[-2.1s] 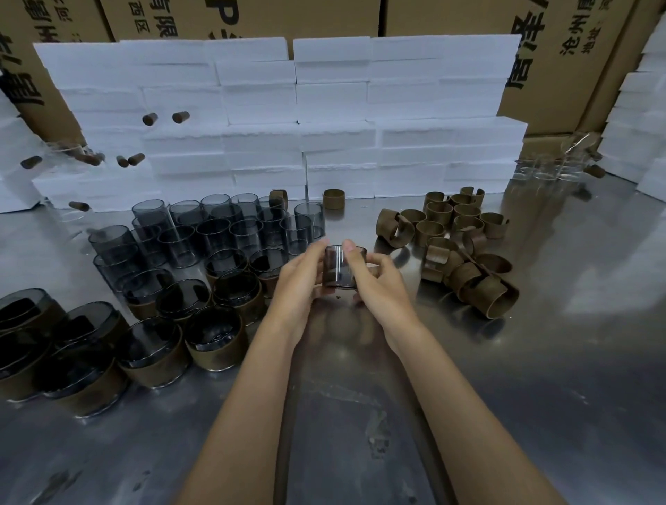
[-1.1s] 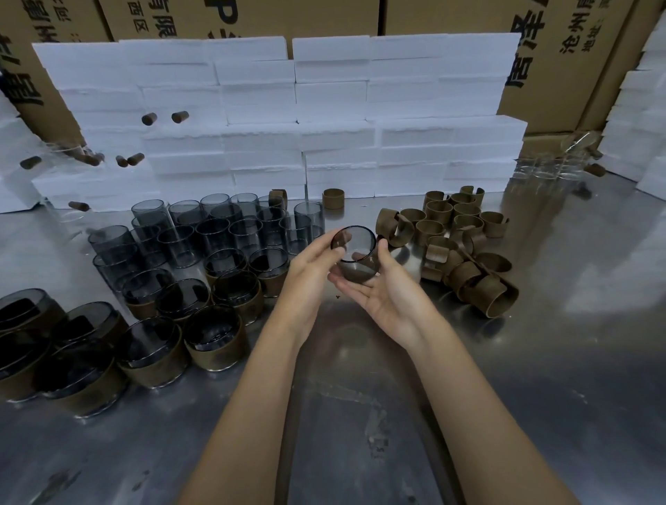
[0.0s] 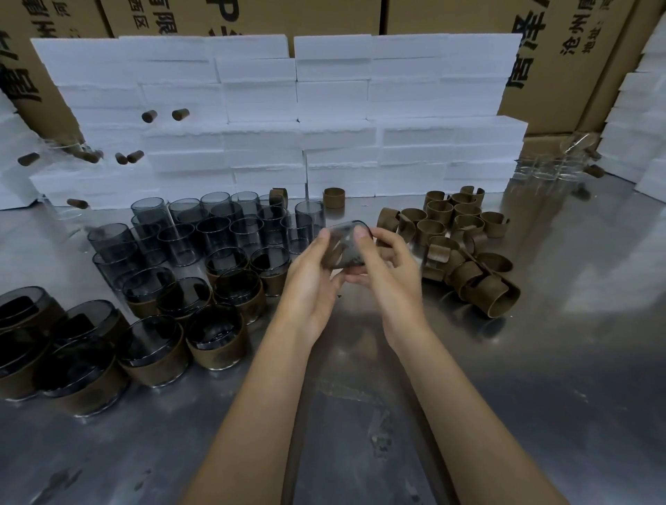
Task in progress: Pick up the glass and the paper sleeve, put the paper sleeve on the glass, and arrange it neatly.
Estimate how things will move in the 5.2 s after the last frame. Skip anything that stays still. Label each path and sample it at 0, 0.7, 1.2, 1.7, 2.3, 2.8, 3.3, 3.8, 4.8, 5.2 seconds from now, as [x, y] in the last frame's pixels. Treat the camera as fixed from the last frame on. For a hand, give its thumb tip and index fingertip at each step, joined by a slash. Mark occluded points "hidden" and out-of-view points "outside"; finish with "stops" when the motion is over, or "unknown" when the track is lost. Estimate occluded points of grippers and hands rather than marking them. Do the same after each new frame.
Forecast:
smoky gray glass: [347, 246] [315, 248] [313, 245] [318, 250] [320, 245] [328, 249] [334, 252] [349, 274] [355, 289] [374, 263]
brown paper sleeve: [404, 228] [392, 229] [375, 213] [334, 243] [328, 261] [331, 267] [336, 260] [350, 289] [355, 285] [382, 261]
left hand: [329, 235]/[349, 234] [330, 233]/[331, 238] [331, 234]/[333, 232] [343, 228]/[348, 236] [333, 228]/[343, 238] [330, 227]/[339, 236] [313, 235]/[336, 236] [344, 248]/[350, 257] [353, 244]/[348, 272] [386, 256]/[374, 257]
right hand: [354, 229]/[364, 229] [394, 227]/[387, 223] [394, 209]/[395, 219] [345, 244]/[341, 247] [345, 225]/[329, 250] [357, 235]/[337, 244] [357, 243]/[343, 242] [361, 242]/[363, 253] [356, 247]/[369, 266] [423, 218]/[389, 230]

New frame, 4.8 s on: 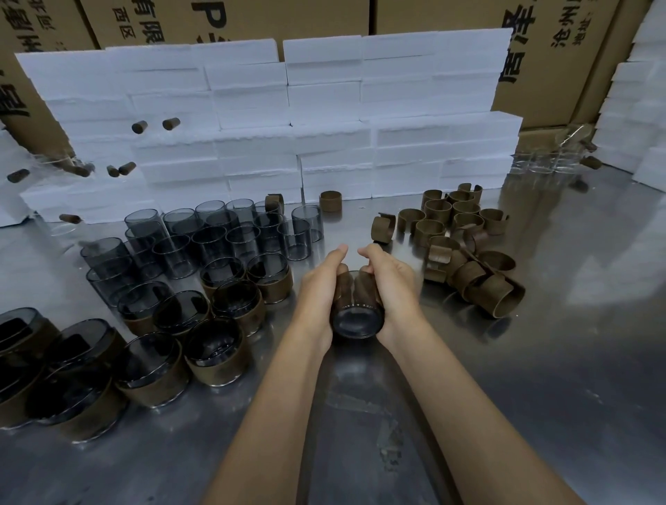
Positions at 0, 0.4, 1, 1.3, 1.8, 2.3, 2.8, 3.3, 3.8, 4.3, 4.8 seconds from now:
smoky gray glass: [357, 304] [378, 273] [327, 249] [336, 248] [331, 276] [311, 292] [274, 293] stops
brown paper sleeve: [357, 295] [384, 268] [326, 253] [336, 255] [340, 282] [312, 303] [274, 306] stops
smoky gray glass: [113, 284] [113, 284] [113, 284] [113, 284] [113, 284] [113, 284] [113, 284] [100, 284] [349, 235] [366, 265] [351, 257]
left hand: [352, 249]/[349, 278] [387, 260]/[374, 261] [305, 244]/[332, 241] [314, 245]/[339, 244] [328, 257]/[324, 237] [281, 244]/[294, 227] [143, 256]/[97, 249] [120, 272]/[100, 269] [329, 204]/[342, 215] [341, 249]/[358, 248] [355, 234]/[359, 251]
right hand: [355, 252]/[369, 271] [422, 220]/[389, 233] [306, 265]/[334, 225] [318, 265]/[349, 218] [324, 294]/[335, 262] [303, 278]/[312, 253] [338, 260]/[336, 258] [339, 259]/[337, 258] [382, 223]/[360, 245] [376, 225]/[350, 293] [369, 226]/[361, 253]

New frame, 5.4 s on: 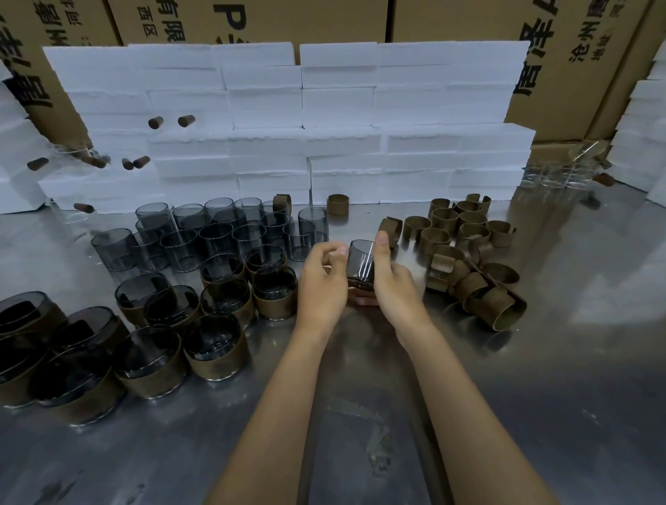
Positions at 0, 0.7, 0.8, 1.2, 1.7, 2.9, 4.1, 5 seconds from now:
smoky gray glass: [361, 264] [353, 260] [356, 257] [360, 261] [359, 255] [364, 244] [361, 263] [332, 255]
left hand: [341, 245]/[348, 247] [360, 238]/[349, 249] [356, 238]/[343, 247] [342, 241]/[350, 248] [354, 233]/[371, 241] [369, 251]/[362, 236] [347, 247]/[356, 240] [340, 238]/[331, 233]
right hand: [381, 233]/[349, 262] [363, 241]/[366, 257] [360, 233]/[363, 252] [380, 231]/[348, 257] [367, 230]/[354, 249] [385, 238]/[362, 242] [369, 230]/[361, 249] [377, 241]/[367, 236]

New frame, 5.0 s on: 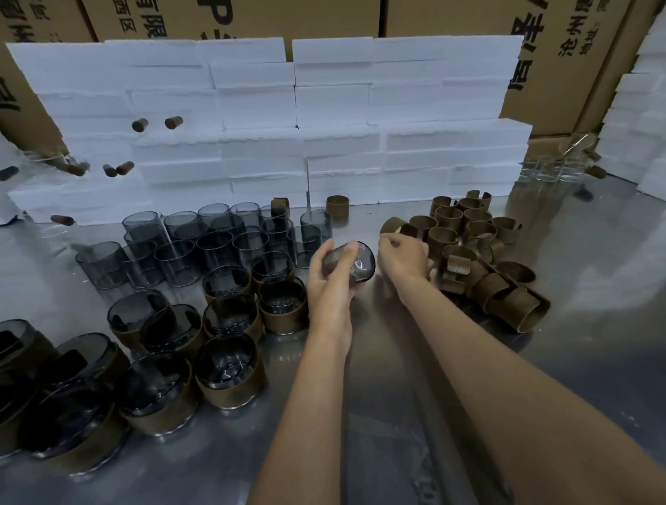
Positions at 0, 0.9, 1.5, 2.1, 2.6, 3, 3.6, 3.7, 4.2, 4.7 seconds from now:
smoky gray glass: [351, 263] [364, 267] [376, 269] [378, 290] [388, 300] [387, 302] [408, 266] [374, 253] [374, 254] hidden
brown paper sleeve: [393, 230] [371, 252] [374, 258] [375, 295] [386, 310] [386, 309] [410, 265] [373, 251] [375, 260] hidden
left hand: [352, 244]/[340, 238] [363, 243]/[364, 242] [377, 257]/[380, 249] [353, 250]/[368, 257] [368, 260]/[373, 272] [367, 260]/[370, 271] [399, 247]/[393, 256] [353, 240]/[379, 244] [345, 245]/[371, 248] [336, 254]/[349, 238]
right hand: [386, 243]/[374, 238] [378, 223]/[395, 212] [389, 226]/[353, 249] [394, 247]/[375, 266] [374, 266]/[379, 272] [369, 268]/[374, 271] [424, 228]/[411, 240] [404, 245]/[391, 234] [354, 255]/[382, 234] [331, 303]/[341, 281]

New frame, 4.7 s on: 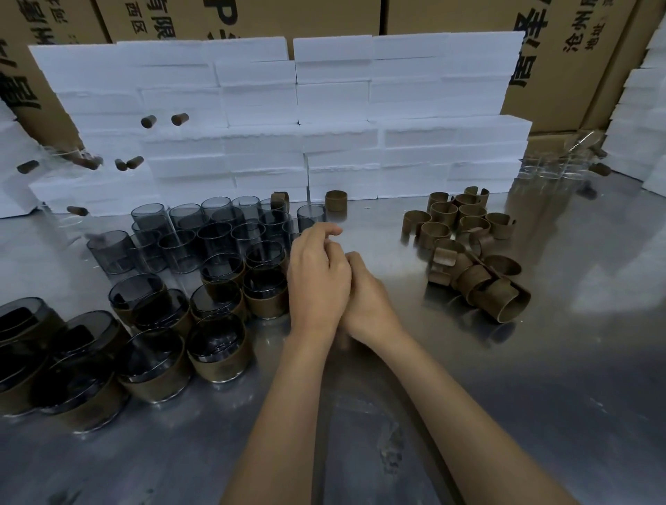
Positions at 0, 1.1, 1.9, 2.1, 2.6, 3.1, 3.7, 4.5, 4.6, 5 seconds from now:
smoky gray glass: hidden [304, 237] [368, 262] [364, 263] [359, 264] [354, 259] [347, 267] [358, 260] [360, 259] [355, 247]
left hand: [323, 244]/[337, 229] [315, 242]/[303, 234] [360, 236]/[364, 233] [348, 241]/[350, 244] [353, 226]/[374, 247] [337, 244]/[340, 248] [337, 246]/[344, 254] [369, 238]/[377, 255] [367, 237]/[367, 253] [337, 240]/[341, 232]
right hand: [318, 290]/[329, 270] [365, 272]/[358, 269] [384, 222]/[348, 251] [388, 237]/[359, 259] [359, 227]/[342, 246] [377, 245]/[361, 250] [358, 237]/[339, 262] [374, 226]/[344, 250] [383, 227]/[351, 254] [376, 239]/[360, 243]

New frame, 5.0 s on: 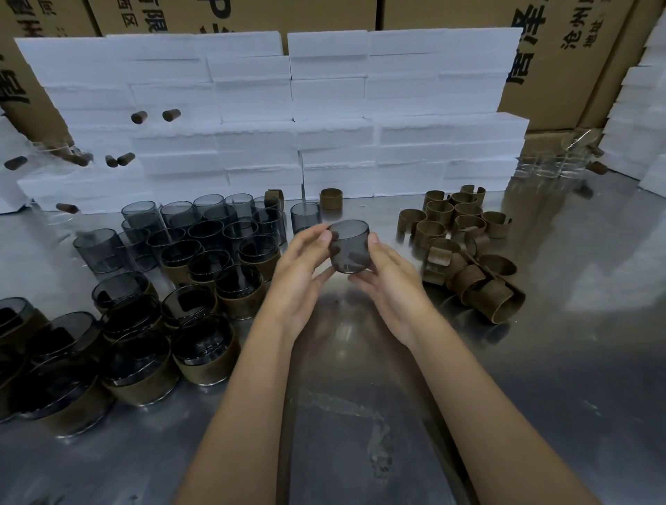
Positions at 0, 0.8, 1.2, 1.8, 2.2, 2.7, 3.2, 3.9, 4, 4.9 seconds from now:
smoky gray glass: [349, 246] [345, 247] [351, 251] [342, 254] [319, 251] [317, 252] [316, 252] [331, 249] [333, 250] [356, 259]
brown paper sleeve: [411, 222] [411, 222] [411, 222] [411, 222] [406, 220] [376, 244] [387, 269] [357, 248] stops
left hand: [330, 239]/[334, 230] [321, 248]/[333, 243] [332, 235]/[348, 233] [339, 231]/[347, 237] [308, 230]/[313, 234] [309, 230]/[316, 234] [309, 231]/[316, 233] [345, 230]/[344, 229] [346, 234]/[344, 229] [357, 244]/[361, 238]
right hand: [370, 237]/[354, 242] [349, 235]/[348, 233] [362, 227]/[363, 229] [375, 234]/[363, 249] [401, 211]/[397, 208] [373, 215]/[363, 219] [392, 250]/[364, 260] [352, 247]/[342, 236] [355, 245]/[340, 250] [368, 220]/[345, 243]

